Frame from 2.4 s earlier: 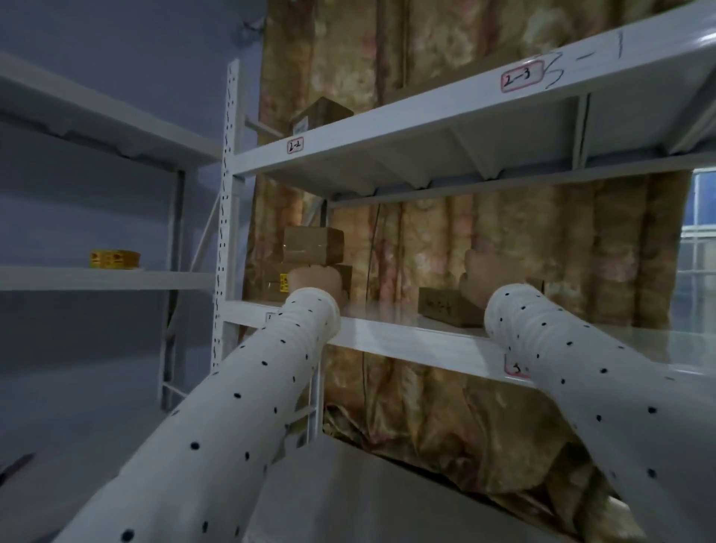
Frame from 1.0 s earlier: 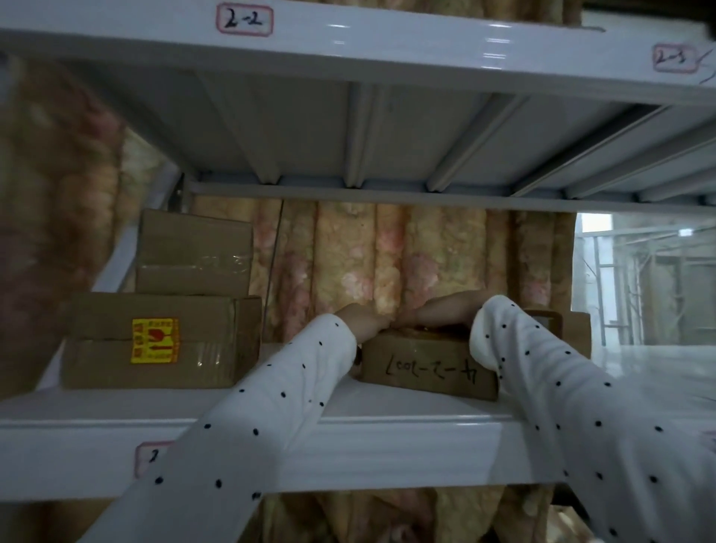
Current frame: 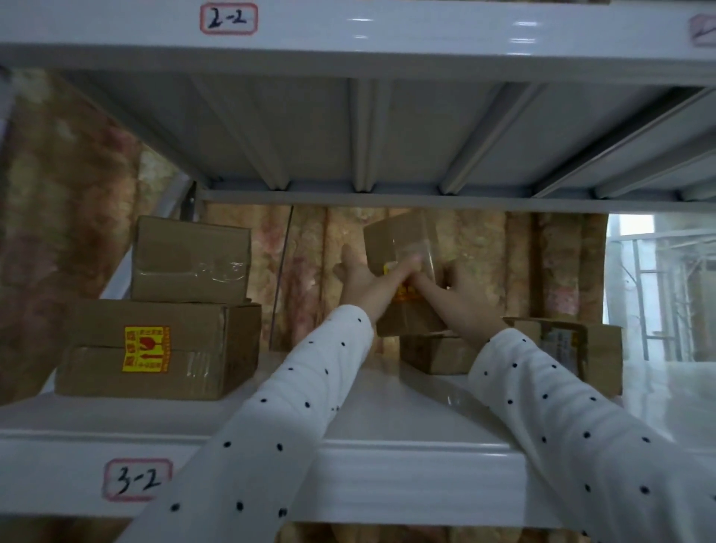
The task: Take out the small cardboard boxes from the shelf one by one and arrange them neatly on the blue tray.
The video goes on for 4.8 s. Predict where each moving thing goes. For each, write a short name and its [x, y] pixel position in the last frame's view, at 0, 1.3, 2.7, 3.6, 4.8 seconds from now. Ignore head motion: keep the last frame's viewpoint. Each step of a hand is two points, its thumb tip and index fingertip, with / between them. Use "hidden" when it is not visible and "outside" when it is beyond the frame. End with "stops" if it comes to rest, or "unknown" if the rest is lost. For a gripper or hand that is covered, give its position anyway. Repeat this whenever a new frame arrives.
small cardboard box with white label marked 2-3: [403, 272] [422, 271] outside outside outside
left hand: [424, 253]/[355, 242] [461, 295]/[372, 236] unknown
right hand: [408, 272]/[415, 270] [425, 326]/[439, 291] unknown

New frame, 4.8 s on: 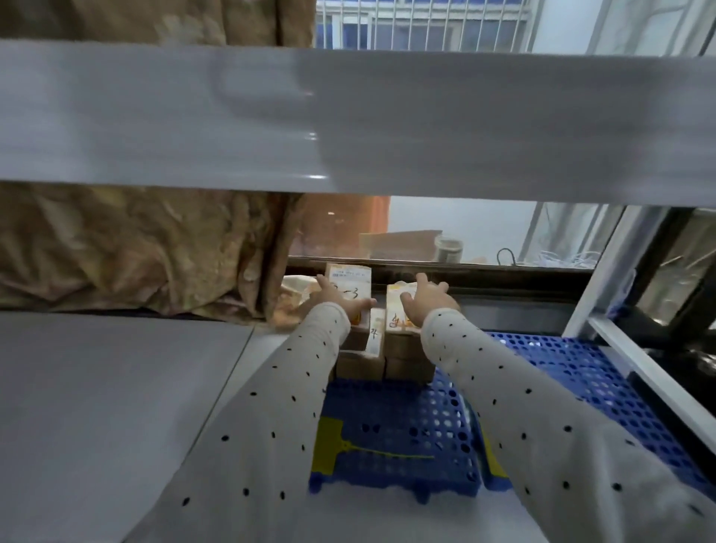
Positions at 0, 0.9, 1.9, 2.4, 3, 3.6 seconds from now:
small cardboard box with white label marked 2-3: [349, 300] [363, 324] [363, 324] [363, 324] hidden hidden
left hand: [373, 301]/[316, 273] [354, 283]/[336, 272] [162, 405]/[174, 369] unknown
right hand: [406, 294]/[419, 277] [428, 274]/[440, 274] [326, 409]/[373, 369] unknown

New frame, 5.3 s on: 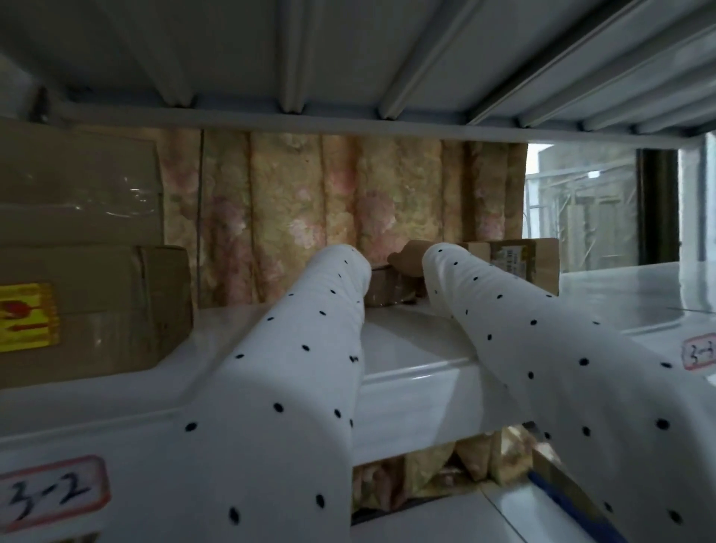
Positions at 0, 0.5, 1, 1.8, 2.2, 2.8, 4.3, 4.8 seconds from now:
small cardboard box with white label marked 4-4: hidden [364, 269] [354, 232] [348, 228] [356, 219] [690, 170] outside outside

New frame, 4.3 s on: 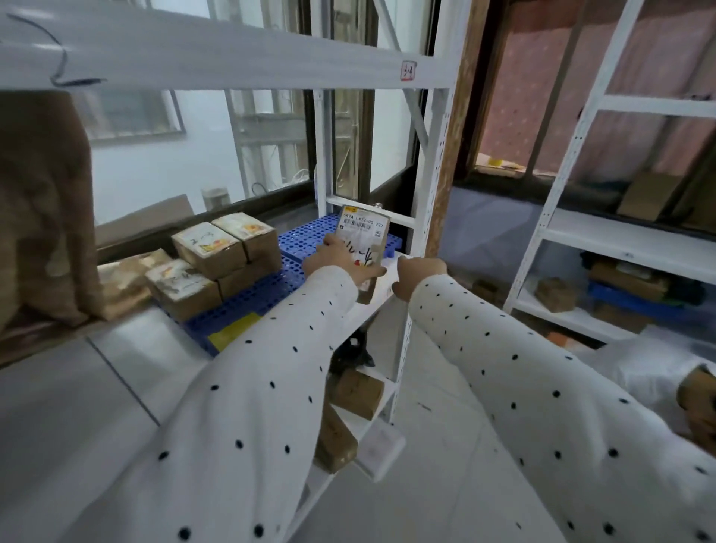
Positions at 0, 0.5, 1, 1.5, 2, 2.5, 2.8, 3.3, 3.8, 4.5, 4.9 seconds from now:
small cardboard box with white label marked 4-4: [360, 246] [312, 201] [193, 195] [142, 267] [165, 274] [173, 268] [173, 262] stops
left hand: [386, 266]/[332, 241] [338, 204]/[277, 190] [239, 189]/[160, 180] [189, 237]/[112, 250] [193, 241]/[127, 252] [195, 230]/[150, 235] [226, 209]/[193, 208] [309, 163]/[285, 171] [161, 129]/[10, 75] unknown
right hand: [401, 278]/[405, 269] [351, 217]/[355, 209] [251, 197]/[249, 188] [213, 225]/[207, 215] [219, 232]/[224, 222] [238, 221]/[241, 214] [263, 197]/[262, 187] [364, 149]/[347, 136] [293, 112]/[269, 118] unknown

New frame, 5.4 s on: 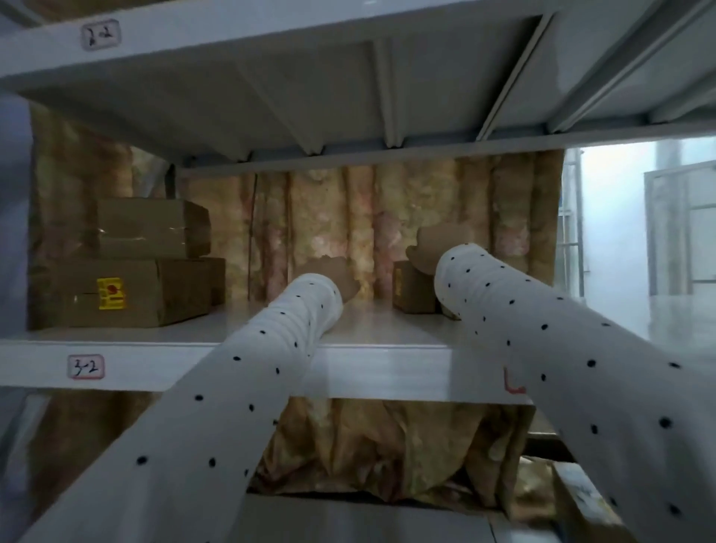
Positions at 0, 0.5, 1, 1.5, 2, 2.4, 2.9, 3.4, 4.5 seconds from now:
small cardboard box with yellow fragile sticker: [415, 288] [401, 286] [357, 268] [330, 248] [343, 243] [367, 235] [681, 252] hidden outside
left hand: [353, 279]/[336, 279] [312, 276]/[300, 286] [330, 234]/[340, 261] [319, 212]/[329, 242] [355, 238]/[340, 233] [389, 236]/[344, 201] outside/[639, 205] unknown
right hand: [428, 260]/[432, 262] [392, 269]/[403, 254] [353, 253]/[375, 236] [325, 248]/[334, 219] [350, 246]/[362, 240] [376, 268]/[381, 248] outside unknown

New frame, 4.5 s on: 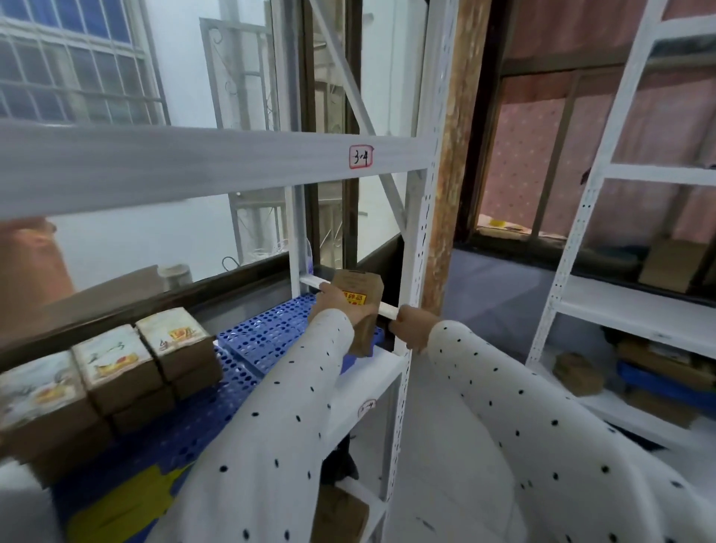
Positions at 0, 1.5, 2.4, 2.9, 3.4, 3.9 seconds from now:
small cardboard box with yellow fragile sticker: [355, 308] [257, 318] [256, 323] [257, 335] [257, 335] hidden
left hand: [378, 301]/[332, 289] [247, 324]/[243, 331] [243, 323]/[230, 322] [262, 285]/[248, 288] [291, 245]/[265, 224] [56, 394]/outside
right hand: [392, 323]/[395, 323] [261, 320]/[265, 318] [261, 309]/[264, 306] [288, 285]/[286, 266] [322, 249]/[317, 223] [194, 306]/[163, 240]

